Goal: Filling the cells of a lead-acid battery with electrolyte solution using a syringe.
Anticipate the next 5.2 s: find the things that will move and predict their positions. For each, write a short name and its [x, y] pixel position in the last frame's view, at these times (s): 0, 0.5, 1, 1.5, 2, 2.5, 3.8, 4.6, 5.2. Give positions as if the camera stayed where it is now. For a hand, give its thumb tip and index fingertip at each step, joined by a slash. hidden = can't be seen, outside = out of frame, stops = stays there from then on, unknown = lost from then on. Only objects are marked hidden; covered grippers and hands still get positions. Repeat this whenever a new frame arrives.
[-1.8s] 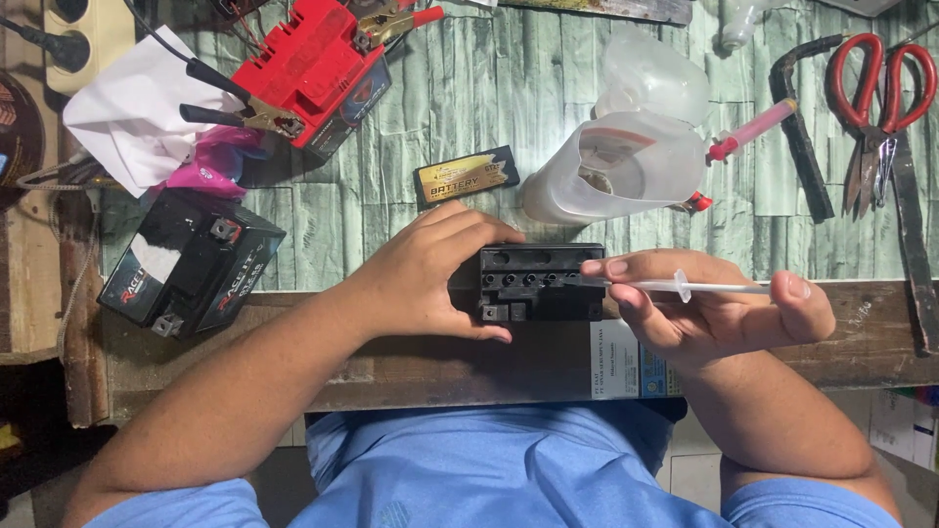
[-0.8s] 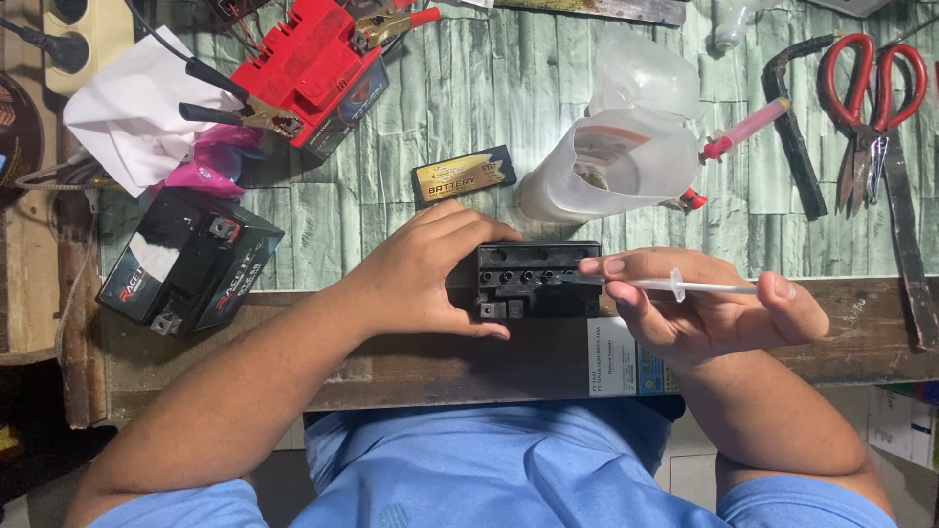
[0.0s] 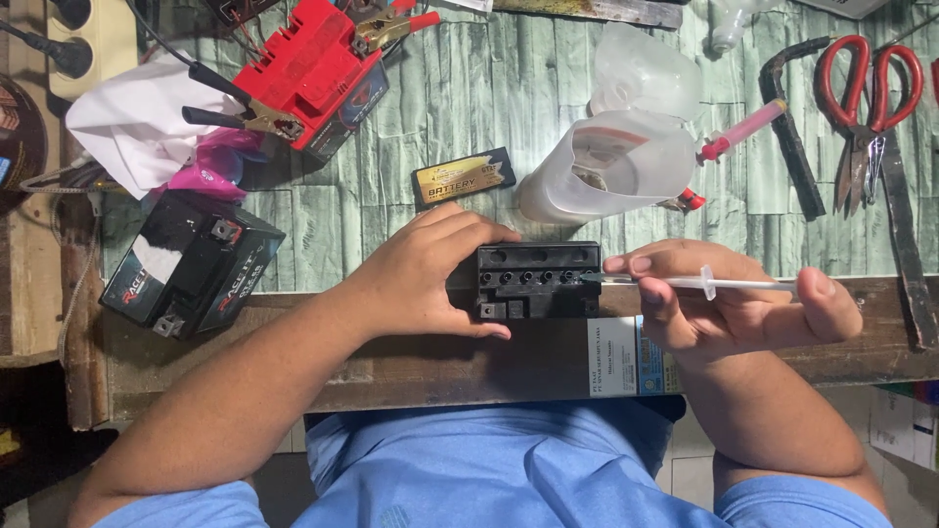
thin clear plastic syringe: [682, 282] [662, 277] [659, 278] [660, 281] [716, 282] [909, 234] [665, 108] [654, 111] [653, 109]
left hand: [506, 342]/[515, 242] [506, 342]/[516, 241] [506, 342]/[516, 242] [506, 343]/[515, 241] [495, 359]/[506, 226] [557, 323]/[555, 284] [658, 136]/[688, 47] [642, 137]/[685, 58] [637, 147]/[678, 67]
right hand: [651, 276]/[785, 296] [734, 288]/[642, 276] [673, 276]/[640, 287] [632, 283]/[722, 299] [692, 288]/[795, 297] [927, 232]/outside [635, 131]/[680, 92] [644, 119]/[672, 97] [641, 105]/[697, 79]

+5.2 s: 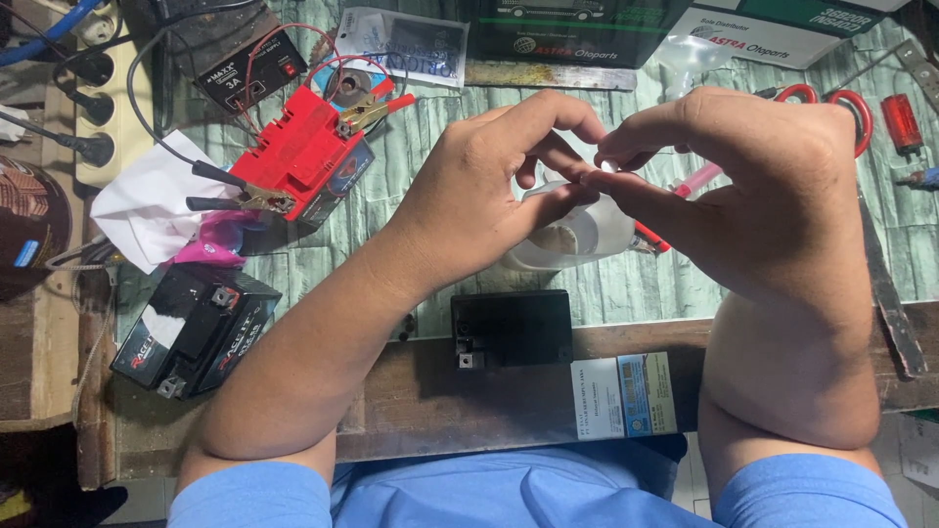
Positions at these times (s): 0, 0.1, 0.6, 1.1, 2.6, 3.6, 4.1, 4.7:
thin clear plastic syringe: [584, 179] [584, 179] [588, 181] [588, 184] [591, 186] [593, 159] [642, 144] [881, 202]
left hand: [581, 207]/[597, 146] [582, 206]/[596, 146] [599, 205]/[594, 151] [600, 205]/[597, 155] [597, 205]/[594, 165] [596, 165]/[580, 121] [522, 163]/[567, 120] [499, 214]/[546, 205]
right hand: [572, 177]/[612, 156] [571, 178]/[615, 153] [582, 164]/[619, 148] [585, 165]/[629, 145] [594, 163]/[637, 146] [590, 187]/[609, 76] [617, 171]/[731, 40] [827, 221]/[829, 182]

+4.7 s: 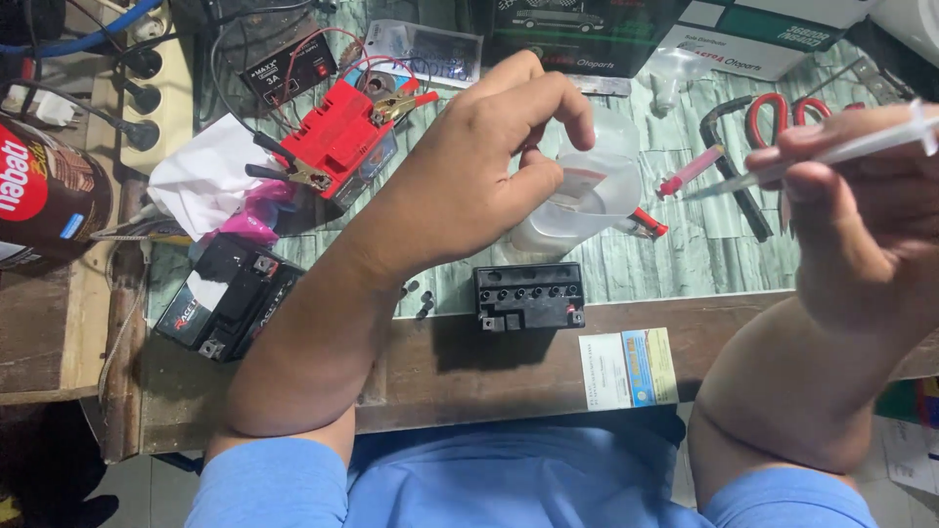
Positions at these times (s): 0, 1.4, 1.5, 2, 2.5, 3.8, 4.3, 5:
thin clear plastic syringe: [848, 151] [638, 254] [636, 255] [625, 265] [616, 271] [592, 277] stops
left hand: [539, 159]/[580, 148] [517, 344]/[521, 241] stops
right hand: [807, 168]/[806, 142] [619, 263]/[717, 227] [618, 264]/[715, 231] [604, 270]/[695, 249] [601, 270]/[686, 268] [584, 286]/[654, 273] [584, 284]/[649, 274] [586, 287]/[644, 276]

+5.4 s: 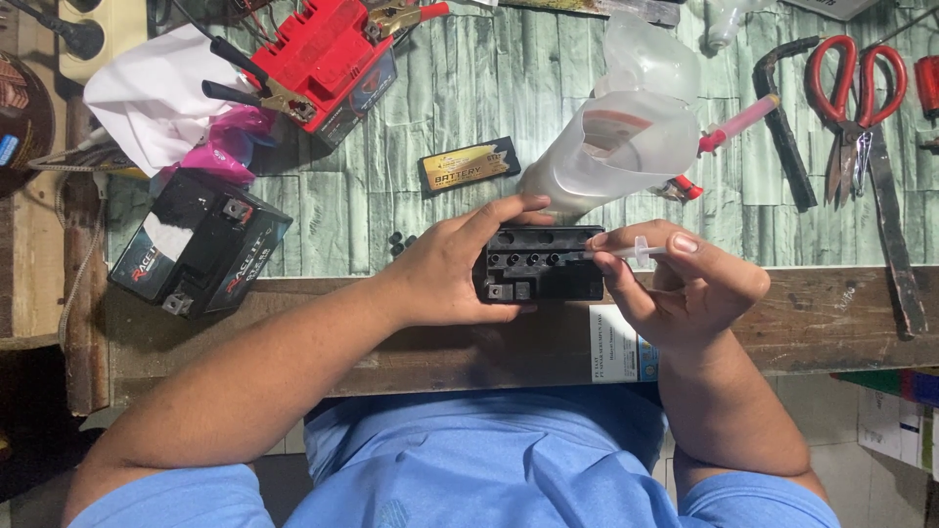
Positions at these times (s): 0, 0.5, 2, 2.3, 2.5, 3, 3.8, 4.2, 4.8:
thin clear plastic syringe: [621, 252] [620, 252] [728, 216] [852, 133] [872, 81] [778, 46] [688, 64] [681, 75] [669, 84]
left hand: [522, 313]/[542, 203] [521, 308]/[545, 200] [522, 316]/[536, 209] [523, 315]/[537, 209] [525, 314]/[536, 210] [436, 210]/[426, 225] [678, 86]/[695, 4] [675, 90]/[693, 10] [667, 114]/[691, 8]
right hand: [606, 260]/[683, 255] [601, 253]/[675, 242] [710, 211]/[820, 206] [892, 125]/[901, 95] outside outside [673, 71]/[714, 49] [672, 70]/[710, 58] [661, 86]/[691, 76]

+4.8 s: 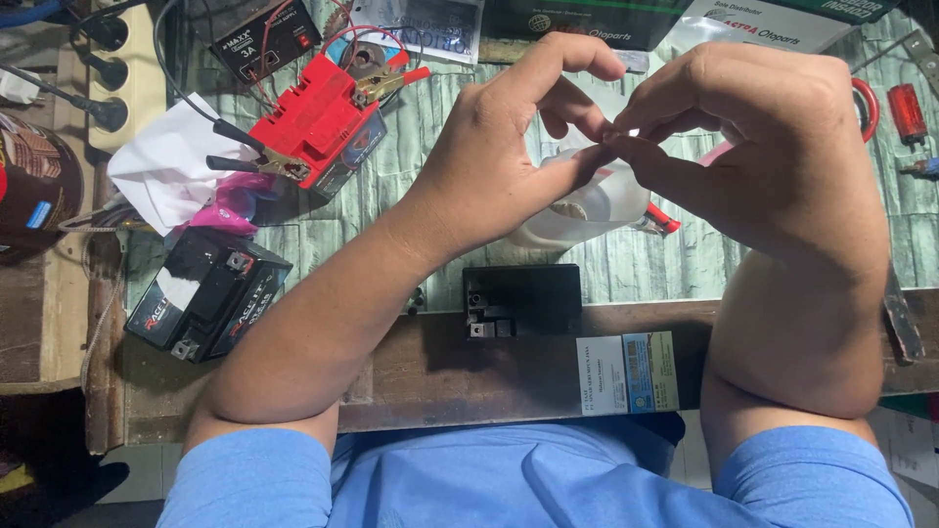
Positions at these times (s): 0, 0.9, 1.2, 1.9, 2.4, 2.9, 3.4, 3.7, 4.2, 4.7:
thin clear plastic syringe: [609, 139] [608, 151] [601, 159] [604, 155] [606, 156] [606, 157] [606, 142] [609, 138] [673, 98] [779, 277]
left hand: [612, 164]/[614, 78] [612, 173]/[623, 88] [601, 179]/[617, 98] [620, 174]/[609, 114] [621, 177]/[606, 118] [614, 178]/[608, 119] [608, 153]/[601, 90] [623, 140]/[597, 81] [569, 117]/[568, 75] [533, 304]/[535, 229]
right hand: [605, 139]/[627, 132] [608, 159]/[635, 142] [597, 170]/[625, 147] [606, 147]/[643, 125] [611, 134]/[650, 114] [615, 124]/[659, 106] [612, 137]/[625, 85] [606, 147]/[650, 43] [629, 115]/outside [734, 278]/[734, 255]

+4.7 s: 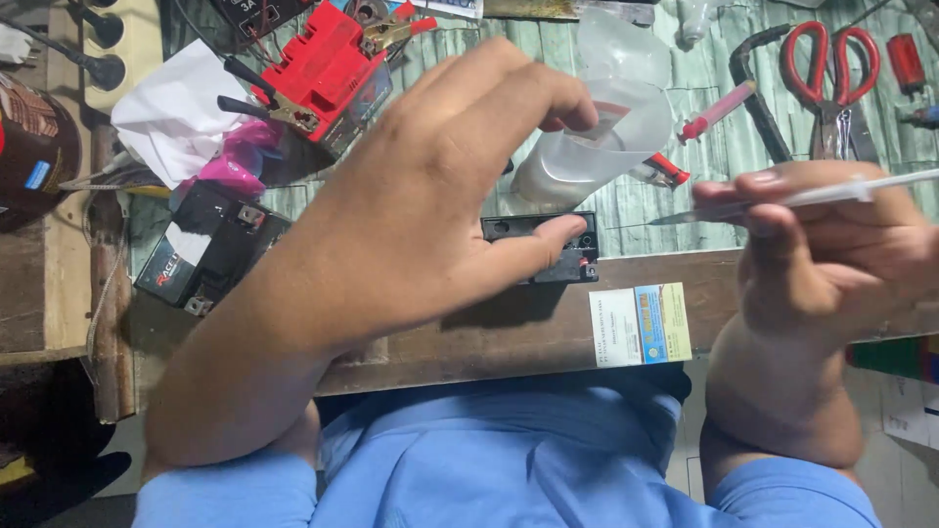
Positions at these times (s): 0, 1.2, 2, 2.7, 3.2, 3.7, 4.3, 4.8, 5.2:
thin clear plastic syringe: [807, 198] [658, 217] stops
left hand: [570, 222]/[579, 129] [519, 309]/[522, 190] stops
right hand: [762, 202]/[758, 183] [632, 224]/[742, 192] [626, 225]/[733, 201] [628, 223]/[724, 207] [628, 222]/[721, 210] [629, 222]/[716, 212] [630, 224]/[715, 212] stops

